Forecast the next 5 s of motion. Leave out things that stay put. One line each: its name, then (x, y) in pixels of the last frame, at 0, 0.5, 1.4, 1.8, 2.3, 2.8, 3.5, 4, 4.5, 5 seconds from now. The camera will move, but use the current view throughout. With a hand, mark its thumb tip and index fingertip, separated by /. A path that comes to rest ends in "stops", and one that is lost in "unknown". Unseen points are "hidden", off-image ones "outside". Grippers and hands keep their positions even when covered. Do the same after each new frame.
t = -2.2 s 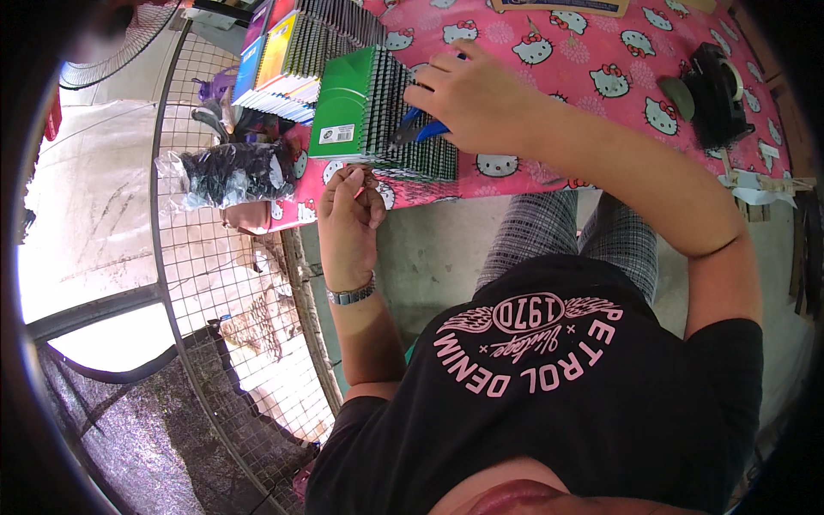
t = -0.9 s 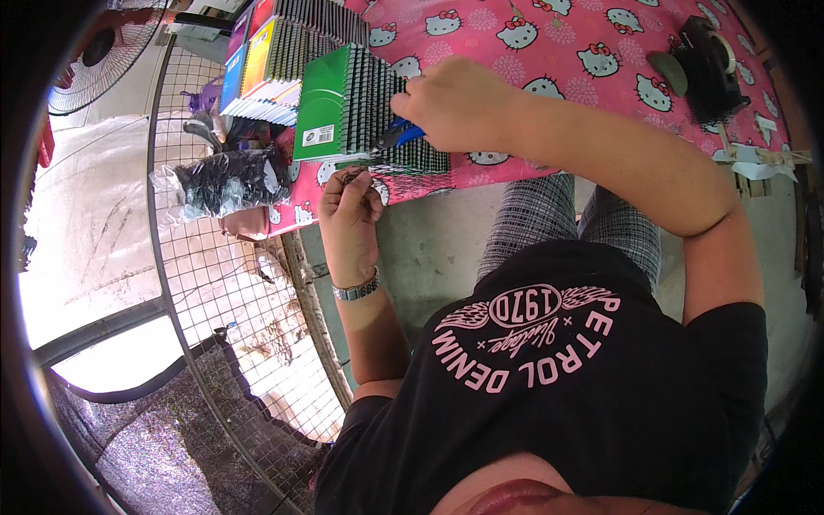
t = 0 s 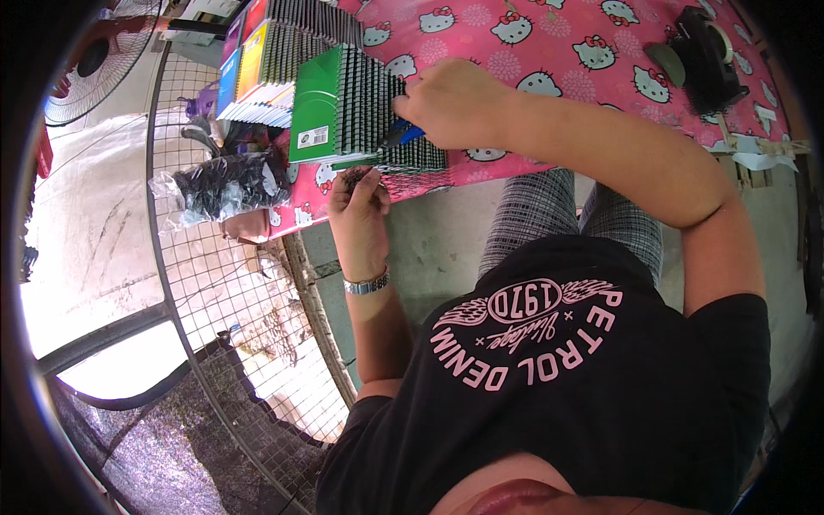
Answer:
blue-handled cutting pliers: (402, 134) (407, 138) (417, 148) (418, 151) (422, 154) (428, 155) (438, 150) (439, 153) (440, 155) (439, 160)
bunch of black spiral wire offcuts: (355, 178) (357, 183) (375, 183) (379, 182) (380, 184) (386, 185) (390, 185) (393, 185) (397, 184) (405, 182)
left hand: (372, 172)/(369, 166) (370, 178)/(368, 171) (395, 177)/(393, 171) (400, 177)/(396, 172) (399, 175)/(395, 171) (408, 178)/(396, 173) (407, 178)/(391, 173) (413, 178)/(396, 172) (415, 175)/(399, 172) (420, 175)/(402, 172)
right hand: (438, 129)/(421, 111) (440, 130)/(430, 118) (442, 135)/(438, 128) (445, 141)/(434, 130) (448, 144)/(440, 134) (453, 146)/(445, 137) (453, 140)/(446, 127) (453, 141)/(446, 129) (454, 145)/(446, 134) (458, 151)/(455, 143)

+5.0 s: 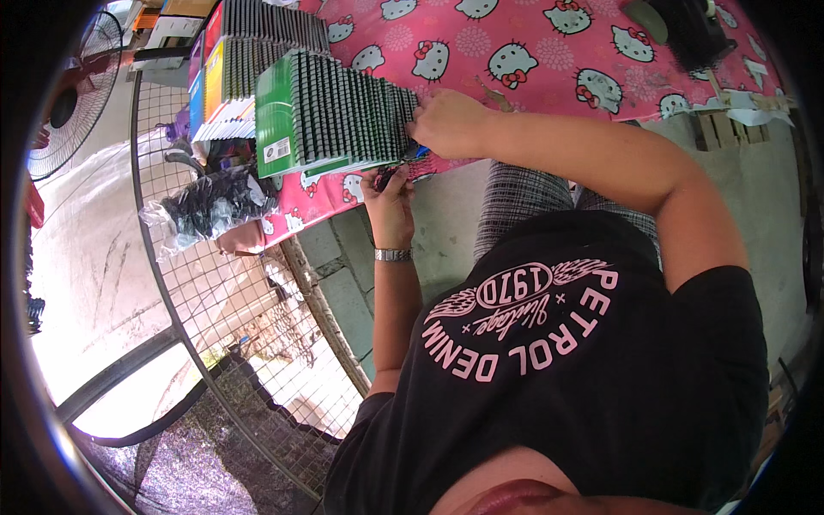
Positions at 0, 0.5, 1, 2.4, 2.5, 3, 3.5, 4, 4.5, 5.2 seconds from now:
blue-handled cutting pliers: (416, 151) (419, 153) (424, 151) (433, 149) (439, 140) (440, 144) (442, 140) (485, 118) (493, 115) (501, 120)
bunch of black spiral wire offcuts: (385, 178) (388, 180) (393, 180) (402, 177) (404, 175) (408, 175) (417, 172) (374, 191) (152, 256) hidden
left hand: (399, 168)/(382, 167) (408, 168)/(390, 169) (414, 170)/(393, 168) (421, 169)/(402, 168) (422, 169)/(402, 169) (426, 167)/(403, 169) (432, 169)/(406, 167) (386, 181)/(370, 181) (158, 236)/(153, 244) (158, 228)/(157, 242)
right hand: (435, 138)/(430, 130) (441, 138)/(436, 131) (443, 138)/(442, 132) (454, 142)/(449, 134) (452, 134)/(448, 126) (449, 132)/(447, 126) (447, 129)/(446, 125) (491, 125)/(476, 100) (502, 124)/(486, 95) (509, 129)/(493, 99)

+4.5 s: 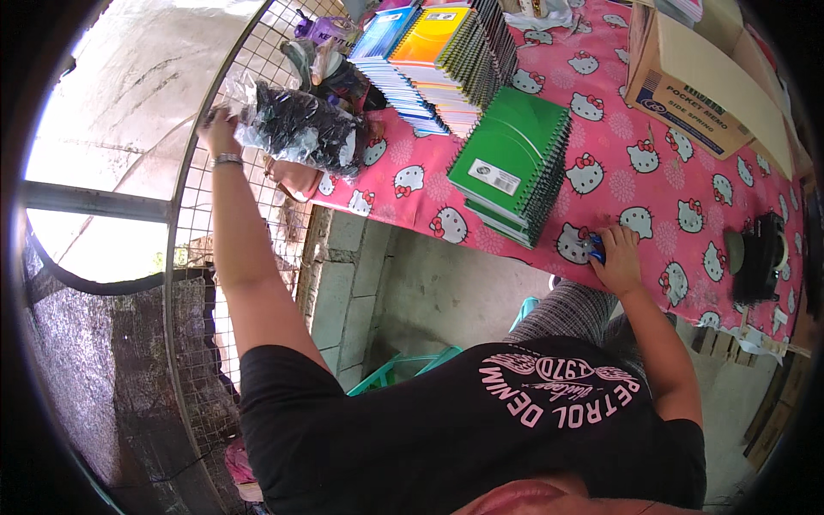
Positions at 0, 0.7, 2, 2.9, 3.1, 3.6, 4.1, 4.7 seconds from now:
blue-handled cutting pliers: (595, 247) (598, 255) (546, 224) stops
left hand: (232, 106)/(220, 108) (232, 97)/(218, 108) (547, 163)/(536, 131) (522, 174)/(539, 137) (520, 174)/(540, 139) stops
right hand: (595, 258)/(602, 230) (598, 265)/(604, 237) (544, 249)/(554, 200) (545, 245)/(551, 206) (541, 248)/(544, 210) (544, 242)/(542, 221) (545, 248)/(545, 217) (548, 228)/(548, 210)

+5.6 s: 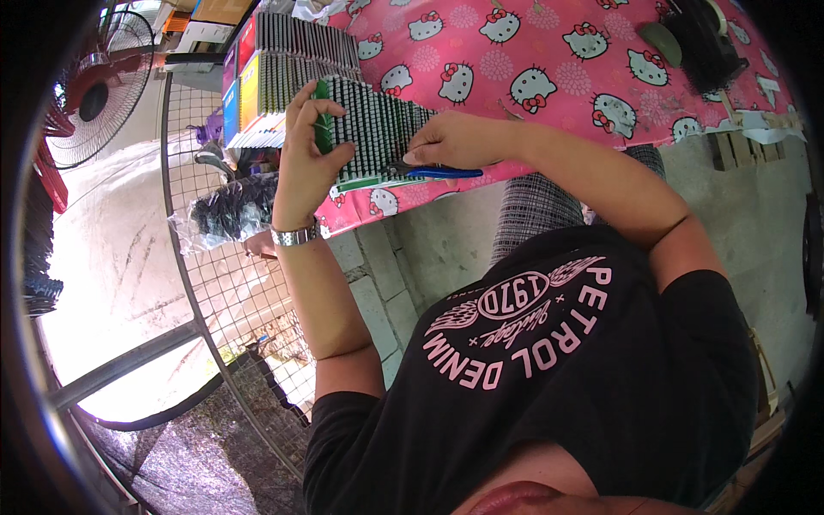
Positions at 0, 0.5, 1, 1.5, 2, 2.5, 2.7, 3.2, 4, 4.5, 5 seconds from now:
blue-handled cutting pliers: (420, 169) (417, 169) (422, 158) (424, 162) (433, 160) (433, 161) (440, 161) (442, 161) (448, 161) stops
right hand: (416, 175)/(414, 161) (415, 178)/(409, 161) (423, 177)/(415, 159) (429, 179)/(420, 160) (430, 173)/(425, 157) (433, 174)/(428, 155) (438, 182)/(435, 170) (437, 174)/(438, 162) (450, 183)/(441, 163) (446, 180)/(444, 165) (447, 175)/(447, 161)

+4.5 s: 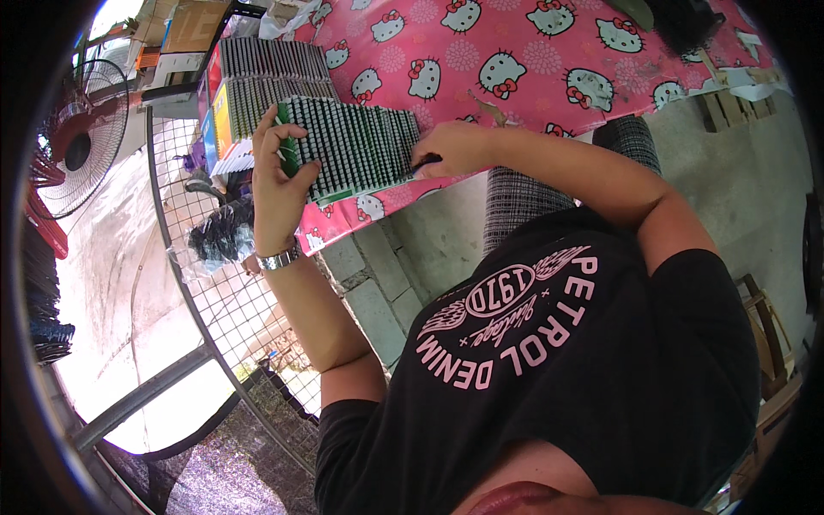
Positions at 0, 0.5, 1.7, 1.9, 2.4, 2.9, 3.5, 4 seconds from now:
right hand: (423, 180)/(421, 164) (425, 174)/(423, 160) (441, 179)/(430, 164) (439, 177)/(428, 161) (441, 177)/(436, 162) (447, 175)/(439, 161) stops

